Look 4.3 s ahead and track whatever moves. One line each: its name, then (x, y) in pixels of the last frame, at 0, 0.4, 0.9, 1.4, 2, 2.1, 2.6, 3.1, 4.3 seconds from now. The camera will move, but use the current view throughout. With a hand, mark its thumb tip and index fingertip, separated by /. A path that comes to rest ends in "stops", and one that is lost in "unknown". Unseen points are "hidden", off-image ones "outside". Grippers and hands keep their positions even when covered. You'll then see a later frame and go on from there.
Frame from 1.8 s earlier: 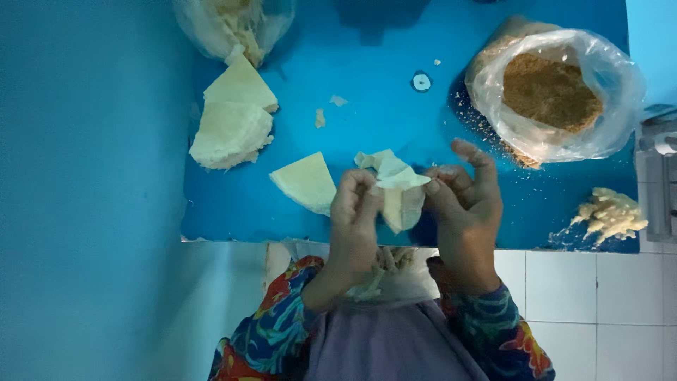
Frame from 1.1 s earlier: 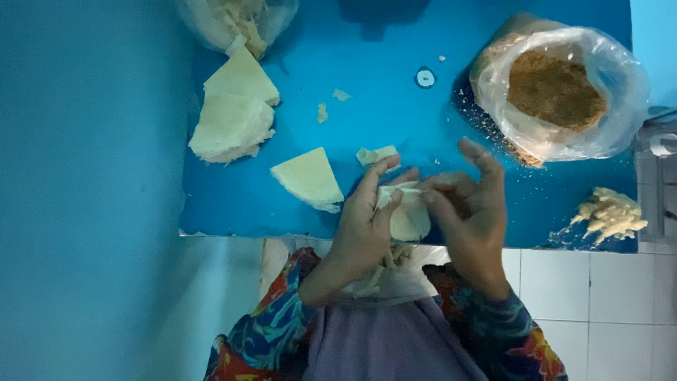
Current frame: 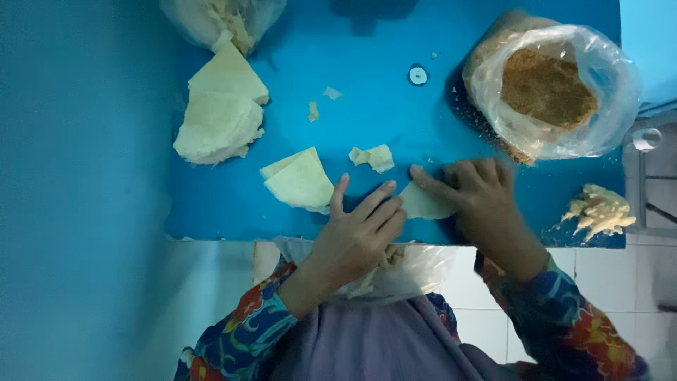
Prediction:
thin triangular pastry wrapper: (425, 201) (424, 200) (424, 200) (424, 200) (424, 200) (424, 200) (424, 200) (428, 200) (423, 181)
left hand: (391, 230)/(401, 217) (392, 227)/(401, 214) (391, 234)/(403, 212) (388, 235)/(409, 220) (395, 215)/(388, 207) (394, 214)/(387, 211) (397, 211)/(391, 208) (406, 245)/(411, 211) (406, 209)/(409, 195)
right hand: (448, 197)/(414, 178) (471, 195)/(431, 173) (455, 185)/(445, 175) (533, 100)/(543, 70) (517, 149)/(523, 129) (454, 193)/(455, 178) (451, 211)/(448, 183) (458, 211)/(459, 167) (432, 213)/(427, 178)

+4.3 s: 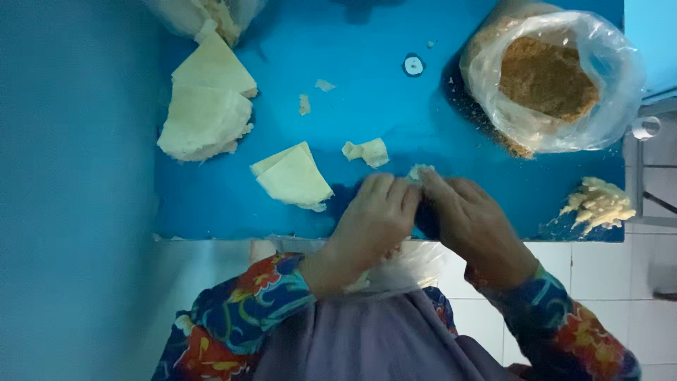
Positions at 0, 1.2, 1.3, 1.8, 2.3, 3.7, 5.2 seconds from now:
small stack of triangular pastry wrappers: (293, 176) (293, 176) (296, 170) (330, 176) (356, 181) (290, 176) (290, 176)
thin triangular pastry wrapper: (420, 175) (409, 162) (403, 176) hidden hidden hidden hidden
thin triangular pastry wrapper: hidden hidden hidden hidden hidden (399, 191) (412, 199)
left hand: (403, 204)/(406, 189) (316, 167)/(294, 129) (296, 170)/(270, 142) (334, 170)/(337, 159) (383, 206)/(363, 164) (390, 192)/(389, 188) (395, 230)/(397, 214)
right hand: (430, 208)/(424, 171) (421, 174)/(417, 128) (423, 185)/(414, 143) (351, 196)/(354, 165) (388, 195)/(404, 155) (415, 191)/(436, 146) (599, 276)/(581, 244)

